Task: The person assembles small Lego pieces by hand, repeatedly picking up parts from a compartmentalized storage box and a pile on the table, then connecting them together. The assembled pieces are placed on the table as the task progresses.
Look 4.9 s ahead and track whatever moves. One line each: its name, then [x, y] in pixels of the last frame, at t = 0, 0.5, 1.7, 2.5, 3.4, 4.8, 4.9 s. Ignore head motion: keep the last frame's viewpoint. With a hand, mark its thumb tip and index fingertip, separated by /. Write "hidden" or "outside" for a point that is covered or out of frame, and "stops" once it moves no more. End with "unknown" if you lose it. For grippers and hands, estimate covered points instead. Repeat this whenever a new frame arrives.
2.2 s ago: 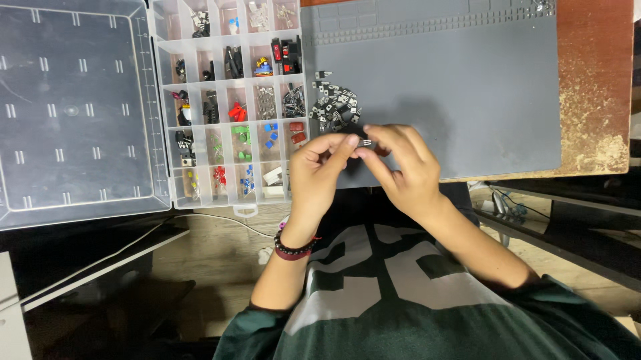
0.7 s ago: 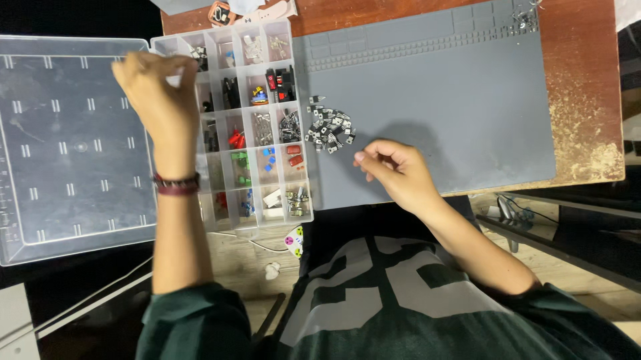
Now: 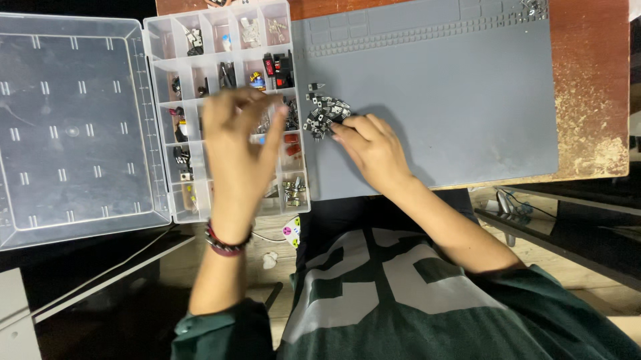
small black component with metal legs: [332, 129] [352, 141] [346, 147] [188, 32] hidden hidden hidden
small black component with metal legs: hidden hidden hidden hidden [361, 142] [354, 152] [315, 130]
left hand: [279, 108]/[278, 104] [347, 146]/[348, 142] [341, 152]/[344, 143] [190, 40]/[184, 27] [356, 148]/[355, 140] [350, 156]/[349, 149] [309, 127]/[315, 129]
right hand: [336, 136]/[334, 131] [360, 137]/[353, 136] [354, 148]/[340, 155] [370, 147]/[366, 151] [369, 136]/[362, 137] [363, 145]/[363, 150] [365, 145]/[362, 142]

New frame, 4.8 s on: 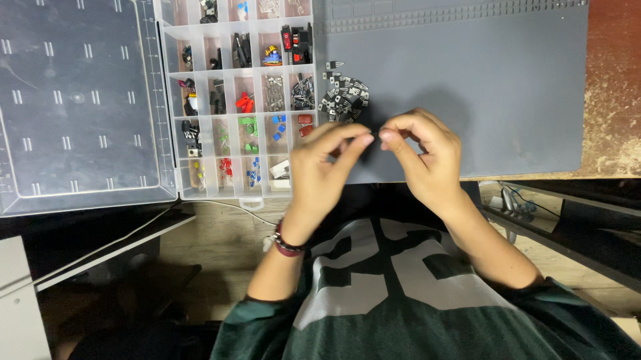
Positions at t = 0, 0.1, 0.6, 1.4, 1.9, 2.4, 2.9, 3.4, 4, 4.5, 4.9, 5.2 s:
small black component with metal legs: [374, 134] [334, 109] [198, 11] hidden hidden hidden hidden hidden hidden hidden hidden hidden
small black component with metal legs: hidden hidden hidden [361, 114] [374, 125] [375, 128] [368, 130] [237, 35] hidden hidden hidden hidden
small black component with metal legs: hidden hidden hidden hidden hidden hidden hidden hidden hidden [354, 110] [353, 132] [360, 145]
left hand: [369, 138]/[369, 131] [328, 105]/[333, 108] [198, 16]/[196, 10] [332, 129]/[333, 117] [368, 129]/[365, 131] [377, 140]/[368, 117] [371, 132]/[361, 133] [230, 43]/[231, 42] [225, 38]/[213, 28] [313, 132]/[312, 128] [350, 139]/[349, 126] [354, 141]/[359, 143]
right hand: [383, 128]/[382, 133] [385, 127]/[381, 124] [380, 131]/[378, 136] [367, 117]/[362, 117] [380, 124]/[374, 123] [374, 133]/[376, 127] [372, 135]/[372, 133] [373, 144]/[372, 132] [367, 134]/[367, 130] [357, 112]/[361, 112] [360, 129]/[360, 129] [363, 141]/[362, 143]

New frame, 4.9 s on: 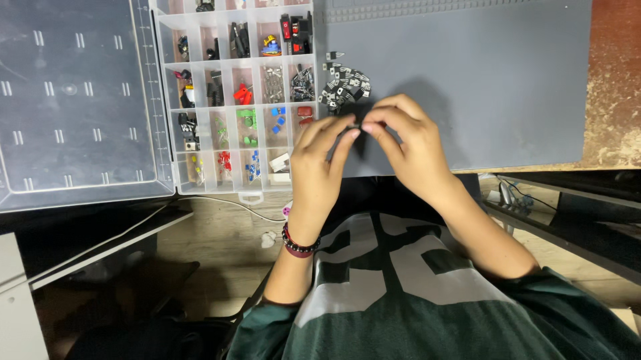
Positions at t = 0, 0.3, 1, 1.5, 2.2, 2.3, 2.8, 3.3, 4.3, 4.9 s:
small black component with metal legs: [358, 125] [364, 138] [369, 140] [228, 20] hidden hidden hidden hidden hidden hidden
small black component with metal legs: hidden hidden hidden hidden hidden hidden [373, 105] [377, 119] [378, 127] [378, 139]
left hand: [354, 132]/[354, 118] [359, 134]/[363, 135] [366, 145]/[369, 138] [216, 24]/[226, 30] [230, 16]/[239, 8] [281, 42]/[287, 43] [364, 116]/[366, 103] [373, 125]/[377, 117] [373, 131]/[371, 125] [374, 131]/[375, 129]
right hand: [364, 122]/[364, 122] [368, 134]/[367, 136] [378, 134]/[376, 136] [397, 113]/[393, 111] [385, 108]/[389, 97] [370, 108]/[378, 89] [382, 103]/[379, 100] [379, 117]/[378, 122] [388, 121]/[383, 135] [382, 131]/[374, 152]

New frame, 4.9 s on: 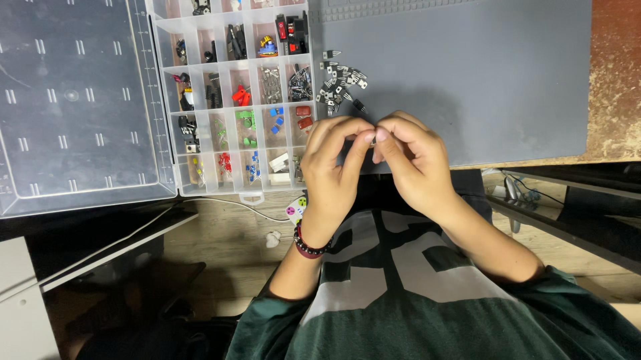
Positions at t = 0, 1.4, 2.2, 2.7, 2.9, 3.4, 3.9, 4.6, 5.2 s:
small black component with metal legs: [358, 104] [358, 104] [363, 110] [373, 132] [377, 135] [376, 131] [372, 135] [335, 101] outside
left hand: [370, 129]/[372, 127] outside [342, 115]/[342, 104] [369, 134]/[371, 130] [371, 133]/[374, 133] [372, 133]/[370, 125] [367, 132]/[371, 127] [323, 99]/[325, 103] [191, 4]/outside
right hand: [379, 129]/[372, 150] [368, 148]/[367, 147] [369, 113]/[371, 113] [380, 130]/[382, 137] [384, 130]/[384, 141] [384, 127]/[380, 126] [379, 131]/[377, 133] [380, 124]/[376, 120] [387, 126]/[384, 126]

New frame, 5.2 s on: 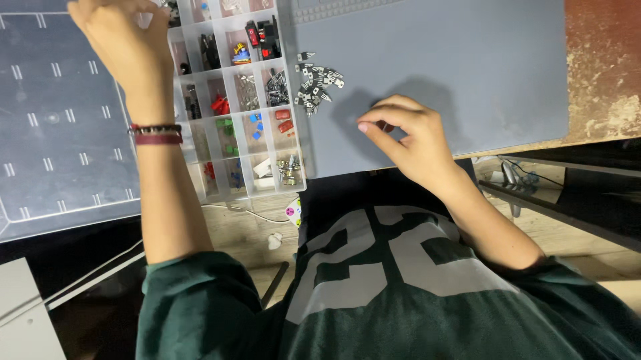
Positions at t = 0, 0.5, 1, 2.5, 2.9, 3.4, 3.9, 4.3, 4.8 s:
small black component with metal legs: hidden [326, 95] [340, 112] [339, 125] [338, 131] [167, 25] hidden hidden hidden
small black component with metal legs: hidden hidden hidden [363, 94] [363, 94] [363, 94] [363, 94] [354, 102] [356, 119]
left hand: [159, 16]/[156, 10] [277, 79]/[277, 76] [338, 116]/[341, 104] [339, 132]/[338, 125] [333, 129]/[337, 127] [163, 30]/[166, 33] unknown
right hand: [361, 124]/[358, 124] [328, 99]/[331, 91] [347, 109]/[346, 107] [346, 120]/[342, 118] [344, 128]/[341, 132] [364, 116]/[361, 117] [379, 107]/[380, 99] [368, 103]/[368, 100] [366, 115]/[367, 116]

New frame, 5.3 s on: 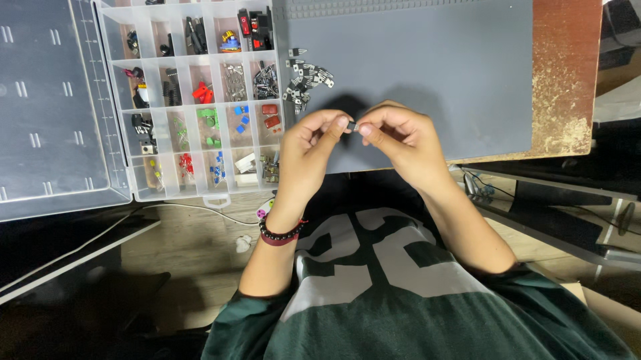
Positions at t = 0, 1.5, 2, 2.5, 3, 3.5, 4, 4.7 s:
small black component with metal legs: hidden hidden hidden [306, 108] [353, 120] [360, 122] stops
right hand: [358, 126]/[357, 128] [365, 134]/[361, 134] [336, 116]/[337, 110] [309, 110]/[310, 104] [355, 118]/[361, 114] [367, 112]/[370, 126] [371, 114]/[375, 133] [369, 116]/[369, 113]

